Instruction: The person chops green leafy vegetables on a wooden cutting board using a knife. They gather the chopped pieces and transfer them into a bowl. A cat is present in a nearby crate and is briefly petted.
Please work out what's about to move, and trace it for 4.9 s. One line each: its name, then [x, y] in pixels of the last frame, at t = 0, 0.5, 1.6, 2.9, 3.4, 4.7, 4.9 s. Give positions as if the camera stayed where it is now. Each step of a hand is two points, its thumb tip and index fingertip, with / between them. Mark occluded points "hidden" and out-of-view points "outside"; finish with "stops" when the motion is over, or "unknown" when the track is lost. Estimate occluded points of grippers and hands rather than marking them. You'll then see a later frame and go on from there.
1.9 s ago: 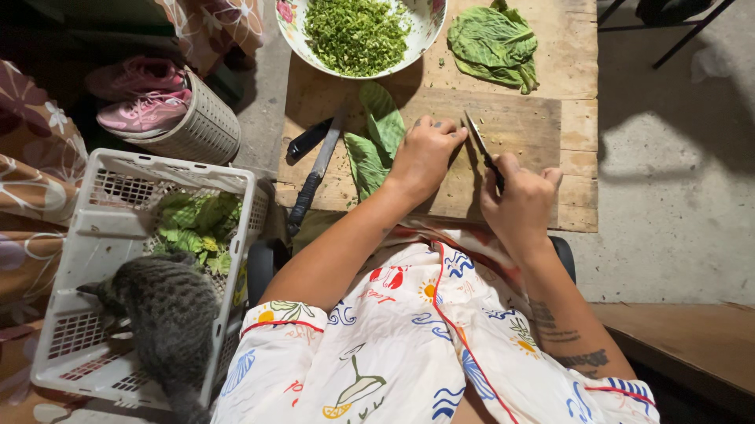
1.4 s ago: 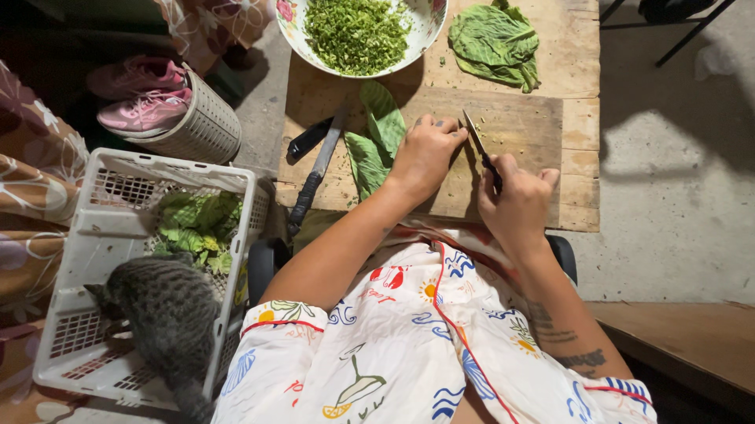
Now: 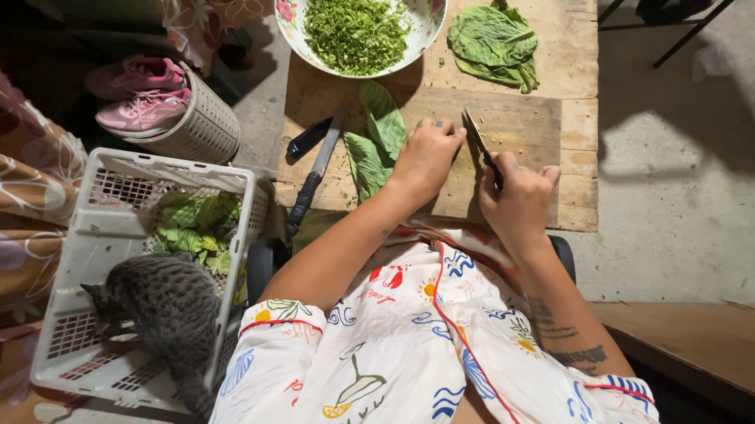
right hand: [488, 168]/[494, 165] [474, 158]/[482, 157] [481, 173]/[488, 166] [483, 173]/[490, 170] [474, 165]/[482, 165] stops

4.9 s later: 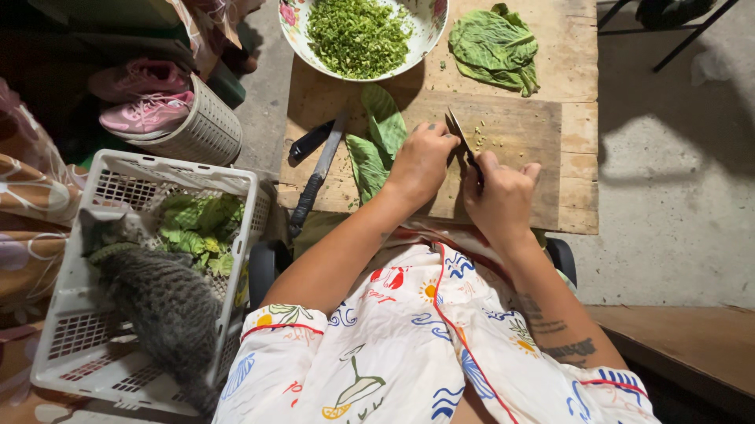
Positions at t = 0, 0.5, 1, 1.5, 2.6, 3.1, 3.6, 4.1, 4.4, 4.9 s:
small black-handled knife: [467, 147] [469, 150] [477, 160] [467, 150] [474, 146] [472, 143] [478, 155] [471, 148] [475, 157] [471, 150]
right hand: [470, 168]/[479, 167] [472, 171]/[479, 169] [481, 179]/[487, 175] [472, 171]/[478, 165] [478, 166]/[485, 164] [476, 164]/[483, 161] [482, 176]/[489, 169] [475, 168]/[483, 167] [480, 178]/[487, 172] [475, 172]/[482, 167]

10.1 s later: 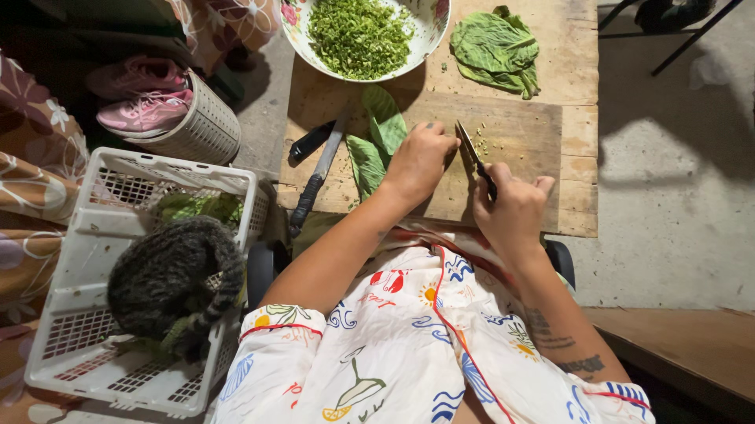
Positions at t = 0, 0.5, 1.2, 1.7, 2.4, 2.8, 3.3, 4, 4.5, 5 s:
small black-handled knife: [478, 160] [474, 160] [472, 163] [468, 155] [465, 154] [469, 161] [476, 164] [476, 163] [464, 153] [466, 160]
right hand: [480, 180]/[487, 174] [479, 179]/[485, 173] [477, 183]/[485, 175] [472, 172]/[478, 171] [469, 173]/[476, 173] [472, 181]/[479, 177] [479, 182]/[487, 176] [480, 184]/[487, 176] [467, 169]/[473, 171] [471, 177]/[476, 175]

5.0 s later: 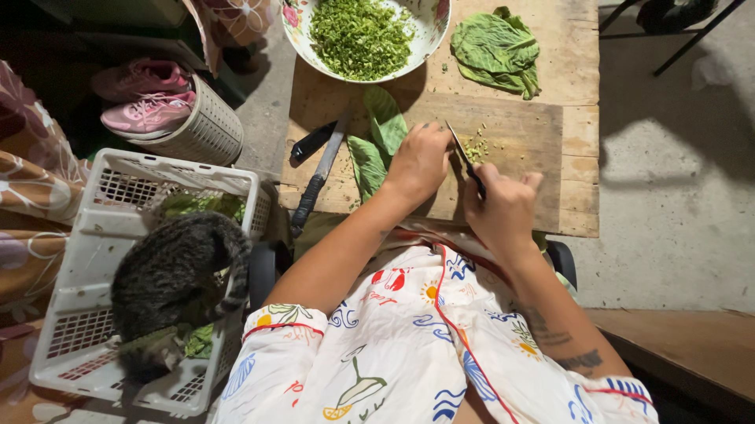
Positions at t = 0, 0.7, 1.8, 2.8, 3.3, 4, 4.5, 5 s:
right hand: [472, 178]/[477, 177] [472, 181]/[477, 179] [467, 177]/[472, 177] [472, 188]/[479, 180] [461, 174]/[467, 176] [463, 176]/[467, 176] [465, 186]/[472, 185] [486, 178]/[493, 170]

